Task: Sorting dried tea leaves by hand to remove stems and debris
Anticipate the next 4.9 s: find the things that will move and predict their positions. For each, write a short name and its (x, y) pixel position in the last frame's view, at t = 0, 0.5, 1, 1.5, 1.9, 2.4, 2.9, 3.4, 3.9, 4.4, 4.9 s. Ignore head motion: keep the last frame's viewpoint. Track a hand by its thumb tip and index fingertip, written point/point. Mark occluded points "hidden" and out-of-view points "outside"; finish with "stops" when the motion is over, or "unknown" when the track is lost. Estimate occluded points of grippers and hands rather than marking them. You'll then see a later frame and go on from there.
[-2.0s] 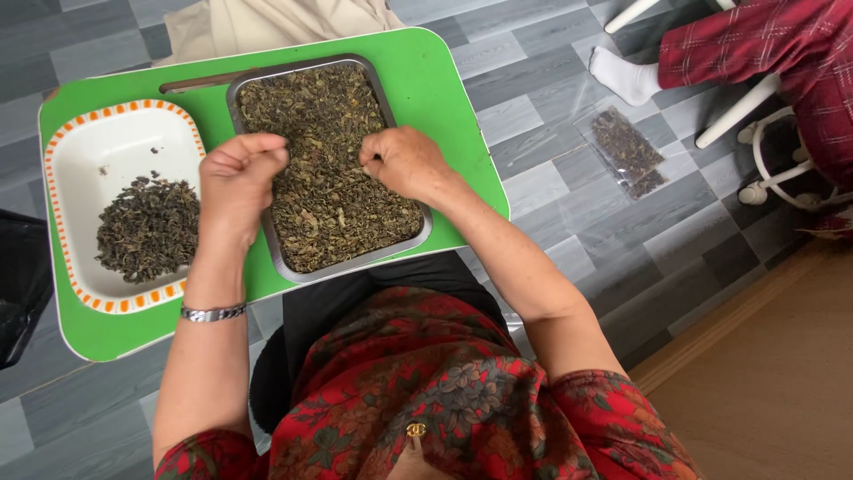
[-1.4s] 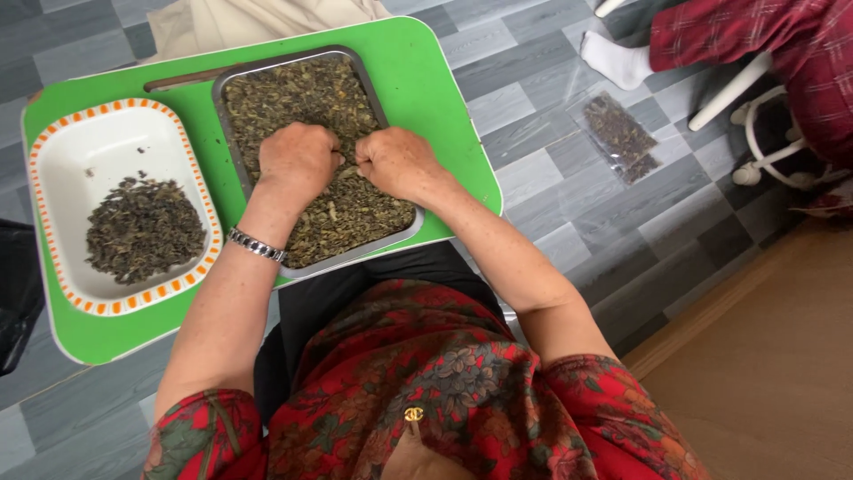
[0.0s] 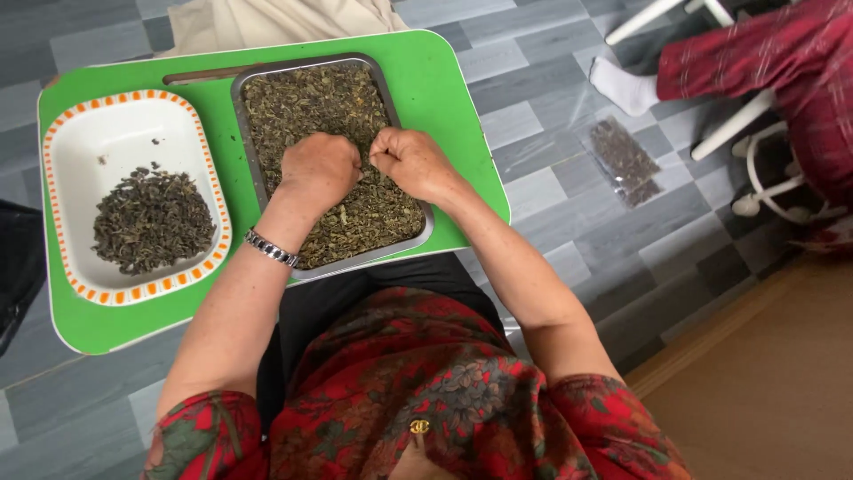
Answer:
metal tray of dried tea leaves: (332, 165) (332, 165) (332, 165) (332, 165) (332, 165) (332, 165) (332, 165) (333, 167) (333, 180) stops
left hand: (352, 169)/(358, 174) (349, 162)/(352, 162) (334, 143)/(334, 141) (304, 149)/(310, 138) (142, 128)/(186, 118) (2, 201)/(14, 168) (187, 255)/(137, 216) (304, 258)/(286, 226) (336, 280)/(318, 247) (342, 236)/(336, 212) (288, 207)/(288, 186)
right hand: (375, 156)/(372, 163) (368, 139)/(372, 152) (380, 125)/(378, 143) (379, 123)/(366, 124) (326, 75)/(291, 106) (65, 158)/(57, 147) (362, 158)/(373, 118) (401, 177)/(403, 141) (407, 185)/(403, 151) (406, 179)/(392, 172) (403, 171)/(389, 177)

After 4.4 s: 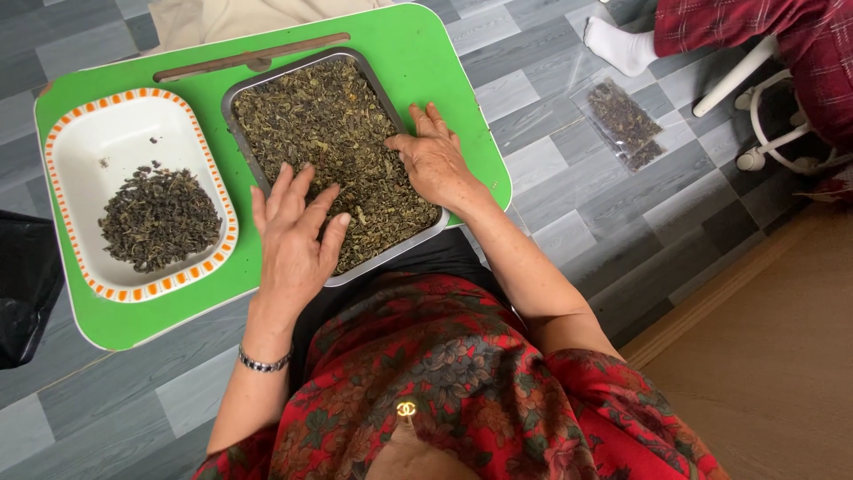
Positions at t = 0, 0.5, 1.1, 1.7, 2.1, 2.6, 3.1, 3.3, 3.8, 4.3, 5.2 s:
left hand: (344, 215)/(336, 191) (288, 189)/(286, 168) (276, 191)/(282, 171) (285, 189)/(291, 175) (286, 189)/(292, 176) (281, 186)/(290, 172) (284, 187)/(291, 175) (284, 188)/(292, 175) (285, 188)/(292, 175) (290, 186)/(293, 177) (302, 182)/(301, 172)
right hand: (404, 156)/(389, 150) (400, 147)/(386, 154) (382, 152)/(376, 151) (391, 152)/(384, 158) (389, 155)/(389, 162) (378, 147)/(372, 150) (377, 145)/(371, 153) (378, 141)/(368, 143) (377, 133)/(374, 134) (378, 123)/(370, 105) (395, 158)/(394, 171)

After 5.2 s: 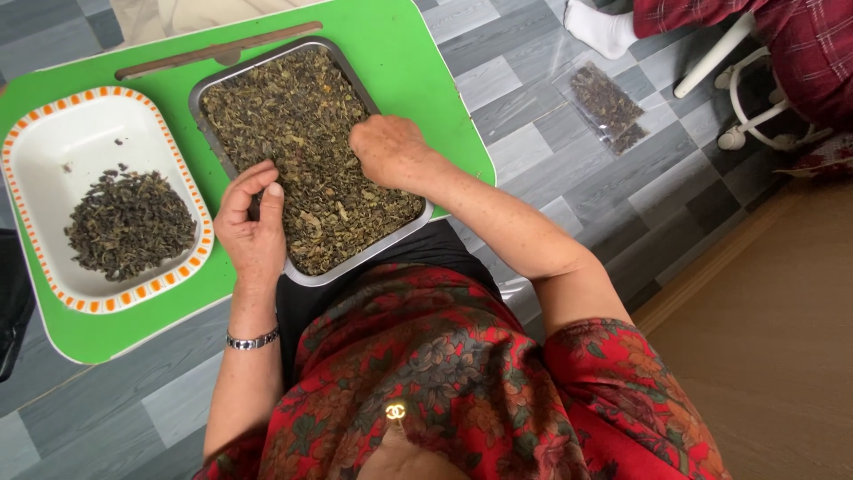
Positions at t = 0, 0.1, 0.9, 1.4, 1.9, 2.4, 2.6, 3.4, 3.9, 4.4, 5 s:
left hand: (277, 183)/(275, 172) (277, 184)/(276, 173) (277, 186)/(277, 175) (332, 171)/(339, 168) (321, 152)/(326, 148) (297, 172)/(329, 177) (290, 164)/(309, 157) (305, 174)/(310, 162) (293, 170)/(300, 160) (364, 171)/(370, 170) (361, 166)/(358, 169)
right hand: (374, 153)/(374, 167) (374, 154)/(375, 168) (350, 131)/(356, 146) (367, 125)/(353, 118) (379, 136)/(370, 138) (370, 155)/(359, 158) (380, 171)/(369, 172) (367, 163)/(365, 168) (361, 143)/(354, 150) (381, 128)/(384, 137) (394, 145)/(390, 137)

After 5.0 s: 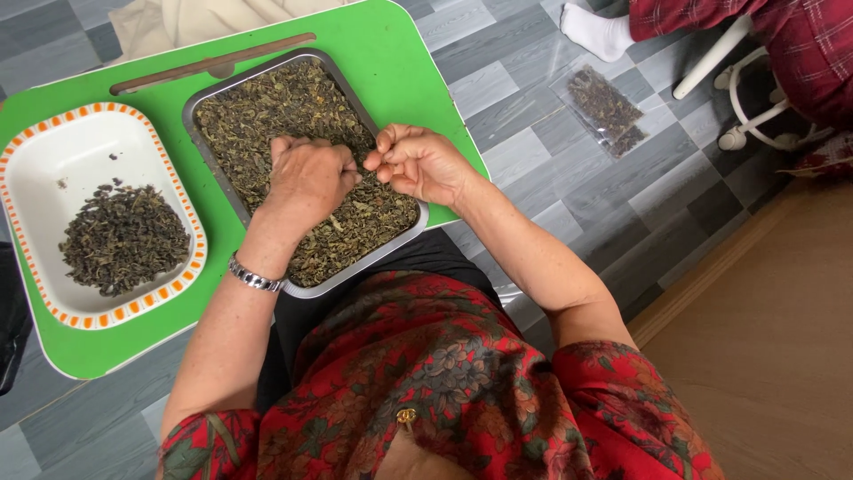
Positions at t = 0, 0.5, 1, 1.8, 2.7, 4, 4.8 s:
left hand: (353, 176)/(351, 180) (328, 149)/(325, 162) (290, 139)/(298, 146) (349, 162)/(346, 161) (377, 173)/(379, 174) (360, 180)/(366, 190) (322, 156)/(328, 157)
right hand: (386, 156)/(382, 148) (387, 155)/(374, 163) (371, 158)/(363, 170) (405, 147)/(391, 151) stops

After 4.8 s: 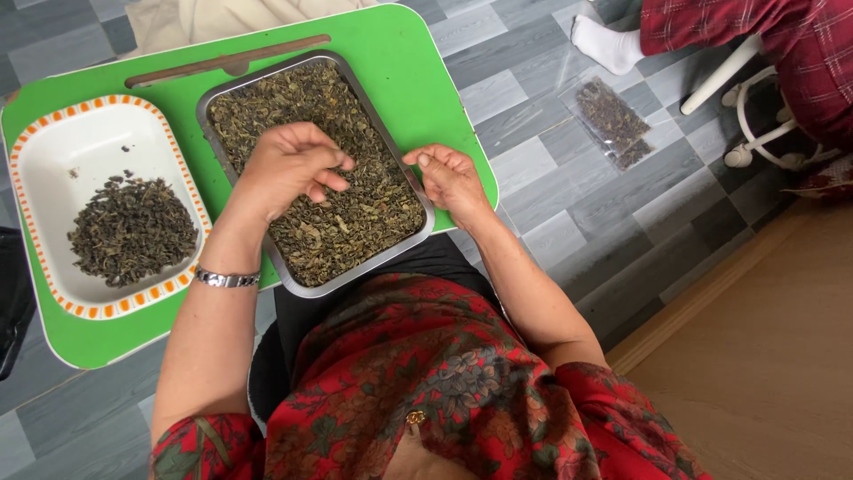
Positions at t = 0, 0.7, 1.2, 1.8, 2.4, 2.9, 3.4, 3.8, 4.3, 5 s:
left hand: (337, 157)/(343, 158) (349, 181)/(344, 178) (341, 187)/(342, 186) (351, 186)/(350, 189) (321, 164)/(327, 171) (266, 171)/(278, 167) (282, 180)/(292, 168) (344, 169)/(340, 162) (330, 156)/(330, 159) (280, 149)/(281, 155)
right hand: (421, 157)/(407, 157) (422, 159)/(407, 159) (422, 158)/(408, 156) (413, 161)/(404, 159) (378, 176)/(367, 180) (357, 182)/(344, 184) (355, 178)/(345, 179) (345, 172)/(347, 172) (346, 159)/(349, 165) (370, 166)/(365, 168)

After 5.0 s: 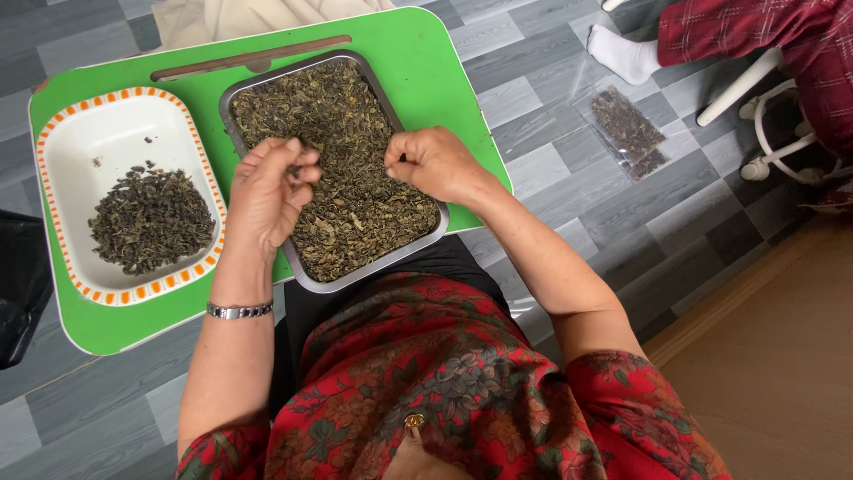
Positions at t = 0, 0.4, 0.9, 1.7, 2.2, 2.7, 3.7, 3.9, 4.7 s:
left hand: (301, 145)/(303, 150) (292, 157)/(288, 148) (288, 156)/(298, 141) (286, 166)/(293, 148) (262, 168)/(265, 158) (294, 170)/(294, 160) (327, 180)/(337, 176) (350, 184)/(359, 182) (365, 184)/(374, 182)
right hand: (388, 165)/(383, 166) (376, 188)/(367, 184) (376, 185)/(368, 186) (374, 159)/(370, 167) (341, 192)/(328, 187) (365, 174)/(357, 172) (375, 161)/(373, 169) (368, 150)/(370, 160) (401, 160)/(397, 167)

